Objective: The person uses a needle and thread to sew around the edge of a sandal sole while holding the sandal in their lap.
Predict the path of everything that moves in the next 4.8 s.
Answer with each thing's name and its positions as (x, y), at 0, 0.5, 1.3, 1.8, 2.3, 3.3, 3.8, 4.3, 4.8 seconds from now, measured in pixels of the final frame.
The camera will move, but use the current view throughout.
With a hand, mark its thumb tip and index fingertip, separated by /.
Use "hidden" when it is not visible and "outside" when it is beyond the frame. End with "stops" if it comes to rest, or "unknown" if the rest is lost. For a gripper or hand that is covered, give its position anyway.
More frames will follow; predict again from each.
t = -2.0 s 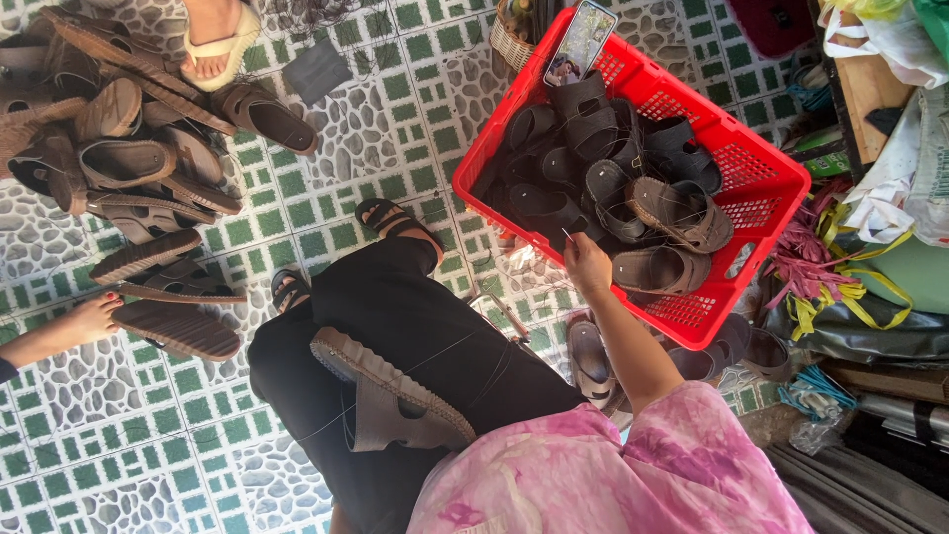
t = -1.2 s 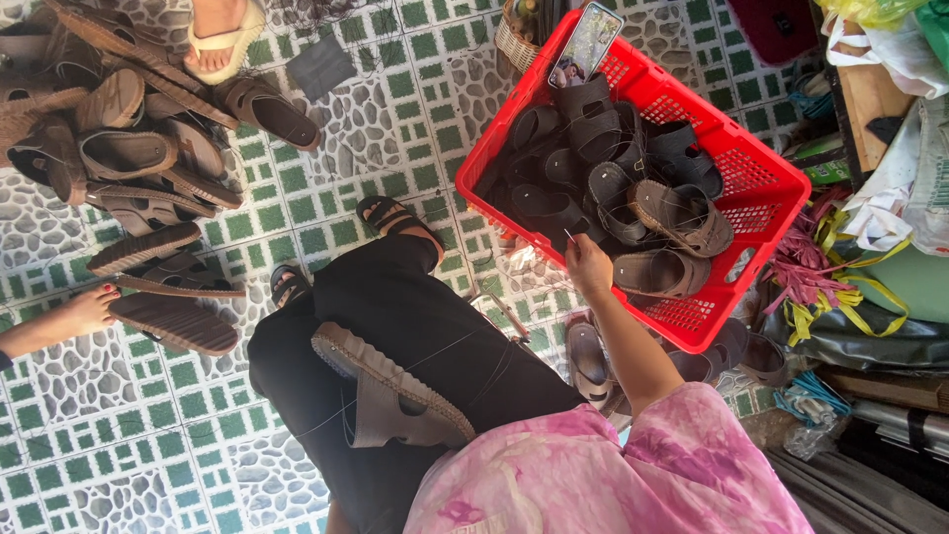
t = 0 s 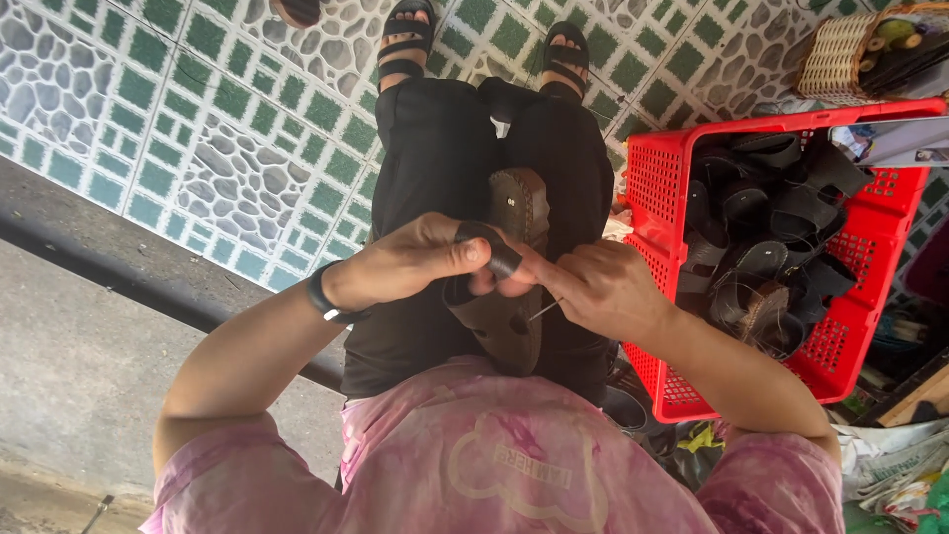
brown slide sandal: (512, 289) (512, 263) (520, 251) (503, 277) (498, 283) (505, 276) (505, 276) (509, 287) (514, 271)
sewing needle tool with thread: (544, 309) (542, 275) hidden hidden hidden (545, 285) (541, 296) (538, 307) (534, 273)
left hand: (477, 222)/(513, 261) (477, 268)/(458, 191) (535, 290)/(531, 250) (450, 271)/(446, 261) (447, 261)/(453, 250) (435, 258)/(441, 283) (274, 211)/(298, 197) (475, 217)/(509, 267) (497, 303)/(489, 228)
right hand: (542, 268)/(523, 248) (574, 282)/(544, 265) (538, 280)/(541, 265) (542, 283)/(532, 276) (537, 284)/(530, 277) (555, 297)/(549, 286) (849, 233)/(855, 214) (566, 263)/(512, 240) (566, 284)/(532, 267)

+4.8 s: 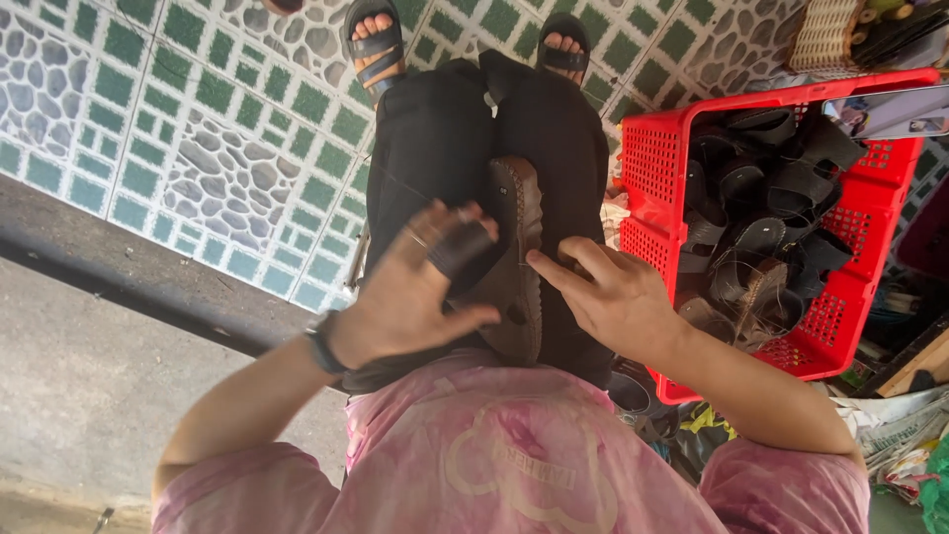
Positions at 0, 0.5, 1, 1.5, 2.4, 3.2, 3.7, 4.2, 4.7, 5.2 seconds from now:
brown slide sandal: (510, 263) (508, 263) (508, 264) (519, 258) (484, 263) stops
sewing needle tool with thread: (531, 264) (519, 267) (527, 274) (536, 345) (578, 266) hidden hidden hidden hidden hidden
red plastic basket of sandals: (771, 234) (771, 234) (771, 234) (771, 234) (771, 234) (771, 234) (756, 242) (754, 204) (731, 103) (724, 89)
left hand: (495, 295)/(485, 220) (497, 303)/(474, 237) (484, 257)/(476, 252) (459, 251)/(476, 257) (452, 262)/(434, 231) (376, 163)/(357, 117) (465, 228)/(439, 176) (462, 226)/(429, 178) (472, 216)/(437, 167) (474, 223)/(456, 173)
right hand: (564, 273)/(528, 258) (542, 274)/(529, 263) (535, 281)/(531, 260) (554, 344)/(538, 334) (576, 286)/(601, 230) (623, 193)/(639, 162) (798, 75)/(796, 102) (718, 44)/(738, 59) outside (626, 196)/(653, 182)

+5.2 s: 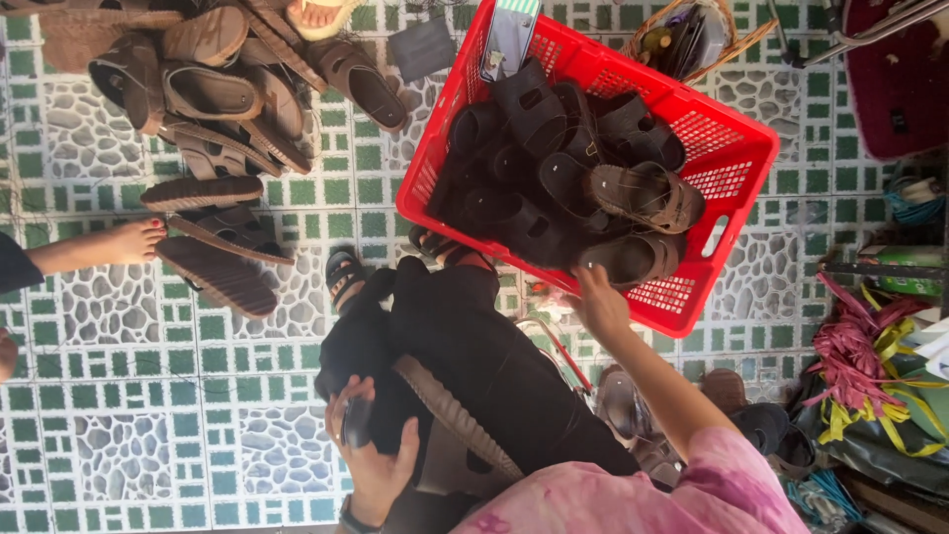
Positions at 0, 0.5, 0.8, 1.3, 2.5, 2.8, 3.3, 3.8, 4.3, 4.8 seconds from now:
sewing needle tool with thread: hidden hidden hidden hidden hidden hidden hidden (488, 471) (471, 450) (478, 453)
red plastic basket of sandals: (587, 166) (611, 166) (627, 171) (649, 167) (655, 186) stops
left hand: (411, 418)/(375, 395) (405, 422)/(367, 402) (406, 421)/(367, 399) (405, 419)/(369, 398) (418, 447)/(404, 422) (412, 443)/(400, 420) (414, 448)/(396, 427) (436, 437)/(419, 432) (432, 442)/(416, 427) (431, 426)/(417, 413)
right hand: (558, 293)/(573, 268) (640, 297)/(646, 292) (664, 303)/(675, 303) (598, 288)/(610, 269) (555, 337)/(549, 325) (559, 319)/(563, 288) (540, 363)/(527, 344) (486, 451)/(474, 442) (468, 449)/(451, 421) (475, 436)/(461, 423)

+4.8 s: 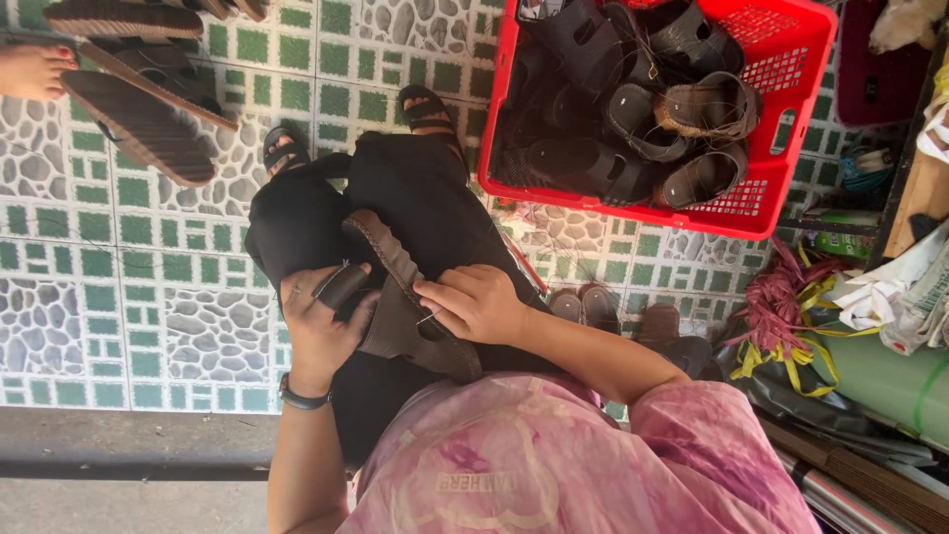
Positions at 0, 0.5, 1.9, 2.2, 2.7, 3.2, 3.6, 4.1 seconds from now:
brown slide sandal: (408, 301) (413, 305) (401, 287) (443, 289) (448, 288) (430, 289) (408, 299) (415, 301)
sewing needle tool with thread: (427, 317) (454, 304) (418, 279) (492, 283) (480, 291) (469, 281) (448, 289) hidden
left hand: (379, 287)/(365, 268) (332, 313)/(316, 304) (413, 312)/(367, 270) (474, 390)/(446, 366) (460, 356)/(447, 353) (426, 320)/(397, 326) (389, 305)/(399, 301) (399, 295)/(394, 271)
right hand: (426, 301)/(412, 286) (465, 313)/(451, 290) (438, 273)/(419, 269) (491, 291)/(474, 273) (482, 292)/(465, 278) (475, 283)/(459, 271) (458, 284)/(443, 272) (498, 264)/(444, 259)

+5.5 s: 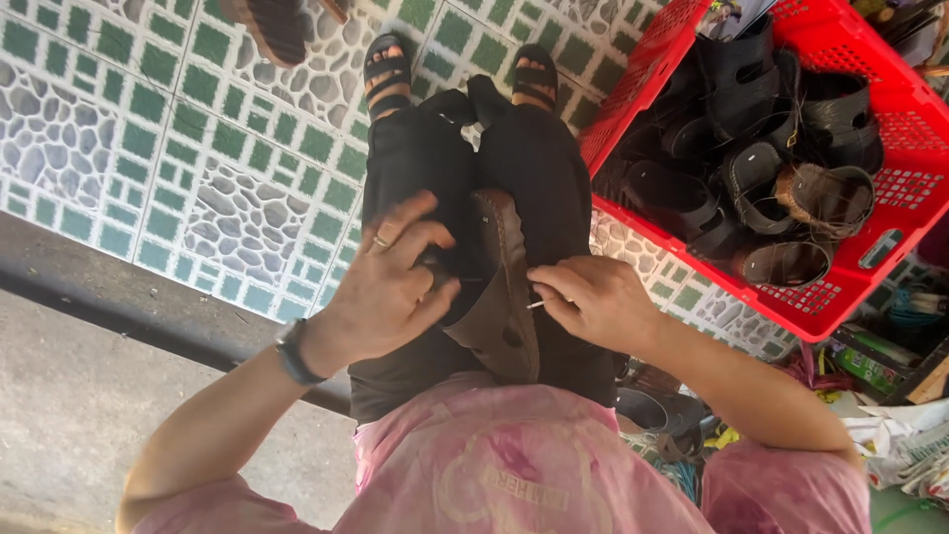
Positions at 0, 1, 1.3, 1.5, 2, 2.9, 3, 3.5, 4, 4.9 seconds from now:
sewing needle tool with thread: (537, 304) (509, 263) (500, 272) (496, 276) (622, 249) (485, 277) (504, 281) (566, 269) (512, 281) (499, 277)
left hand: (457, 276)/(432, 292) (486, 288)/(487, 238) (444, 295)/(435, 285) (443, 294)/(458, 285) (440, 291)/(448, 260) (466, 304)/(443, 258) (462, 299)/(435, 254) (453, 296)/(456, 259) (467, 293)/(470, 251) (439, 290)/(448, 288)
right hand: (539, 288)/(522, 263) (541, 296)/(515, 274) (522, 286)/(515, 282) (517, 294)/(514, 284) (650, 277)/(617, 242) (528, 291)/(511, 284) (527, 286)/(515, 284) (595, 292)/(567, 262) (556, 292)/(509, 276) (513, 289)/(512, 282)

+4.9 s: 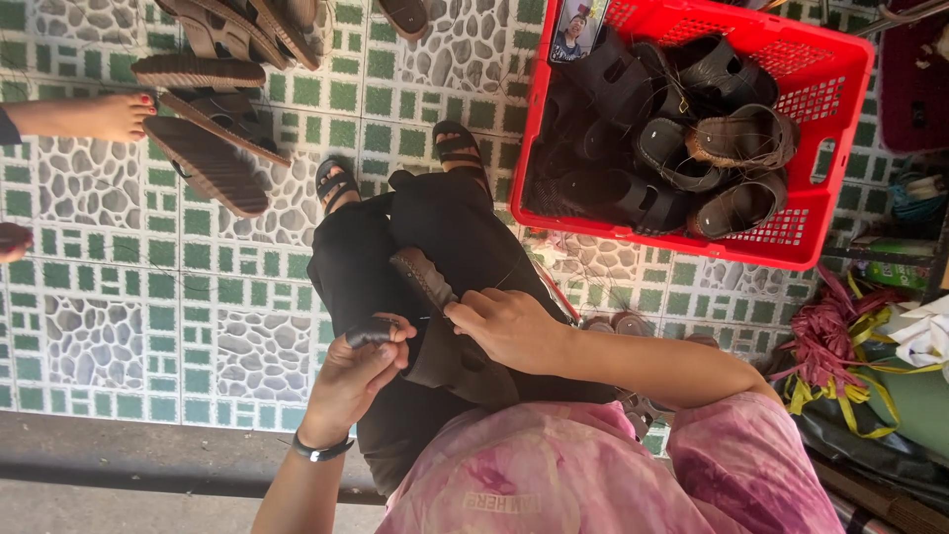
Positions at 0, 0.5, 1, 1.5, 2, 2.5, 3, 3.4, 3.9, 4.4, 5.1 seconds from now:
brown slide sandal: (449, 335) (450, 335) (451, 334) (451, 339) (441, 331) (447, 329) (456, 324) (464, 315) (518, 295) (472, 320) (444, 328)
sewing needle tool with thread: (439, 314) (455, 311) (449, 352) (454, 342) (460, 331) (442, 314) (448, 304) (459, 296) (547, 291) (503, 294) (437, 300)
left hand: (394, 343)/(401, 338) (414, 337)/(412, 310) (390, 329)/(405, 306) (238, 368)/(251, 351) (385, 339)/(381, 343) (320, 290)/(297, 297) (432, 322)/(403, 291) (453, 312)/(426, 285) (481, 348)/(447, 275) (438, 329)/(418, 312) (402, 318)/(404, 309)
right hand: (458, 320)/(449, 314) (507, 310)/(462, 299) (460, 360)/(455, 358) (737, 211)/(742, 188) (454, 308)/(424, 295) (464, 308)/(430, 302) (483, 292)/(445, 296) (483, 300)/(461, 290) (555, 298)/(542, 290) (496, 310)/(493, 306) (459, 308)/(459, 301)

